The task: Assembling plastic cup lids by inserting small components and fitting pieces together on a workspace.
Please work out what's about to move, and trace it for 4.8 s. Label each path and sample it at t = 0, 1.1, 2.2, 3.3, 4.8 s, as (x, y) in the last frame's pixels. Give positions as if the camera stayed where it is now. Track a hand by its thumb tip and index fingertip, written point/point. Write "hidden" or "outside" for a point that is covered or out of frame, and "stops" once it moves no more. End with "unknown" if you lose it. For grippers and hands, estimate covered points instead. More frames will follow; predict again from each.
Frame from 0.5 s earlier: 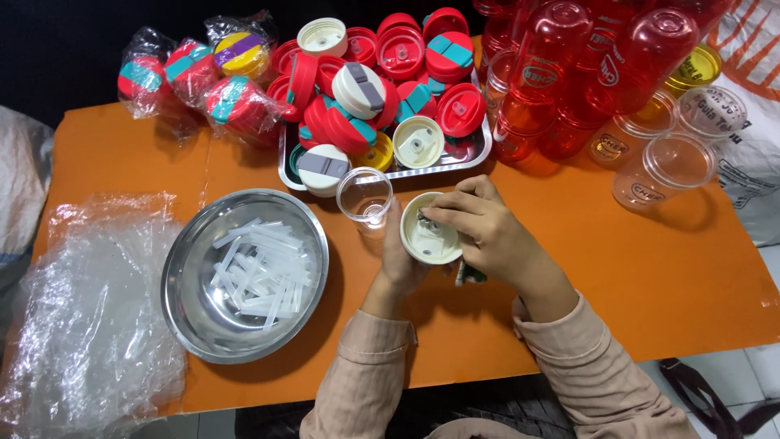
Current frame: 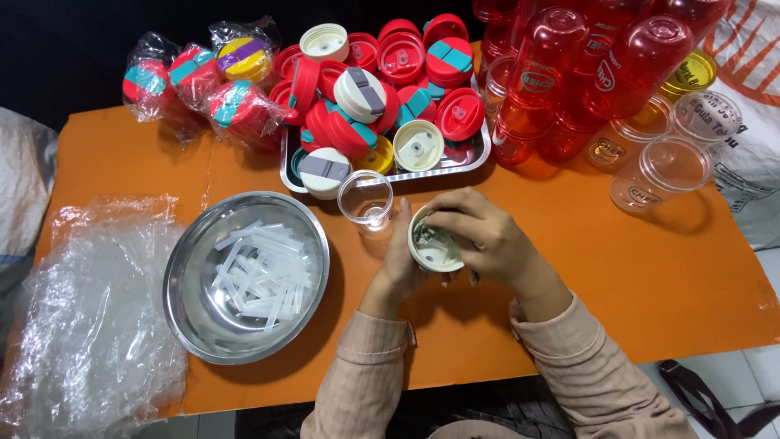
cream plastic cup lid: (439, 237) (440, 234) (436, 225) (398, 226) (406, 219)
green patterned cloth: (429, 234) (448, 212) (459, 201) (439, 253) (444, 261)
left hand: (398, 200)/(464, 224) (405, 202)/(457, 216) (402, 199)/(451, 214) (368, 240)/(384, 191) (378, 248)/(383, 178)
right hand: (441, 218)/(423, 223) (442, 228)/(427, 227) (455, 217)/(438, 208) (431, 256)/(421, 246) (422, 246)/(418, 250)

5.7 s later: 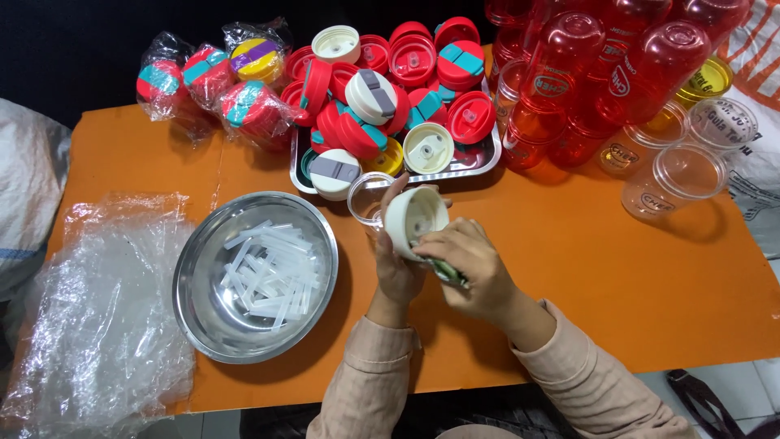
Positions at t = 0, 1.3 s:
left hand: (381, 232)/(400, 179) (391, 240)/(404, 207)

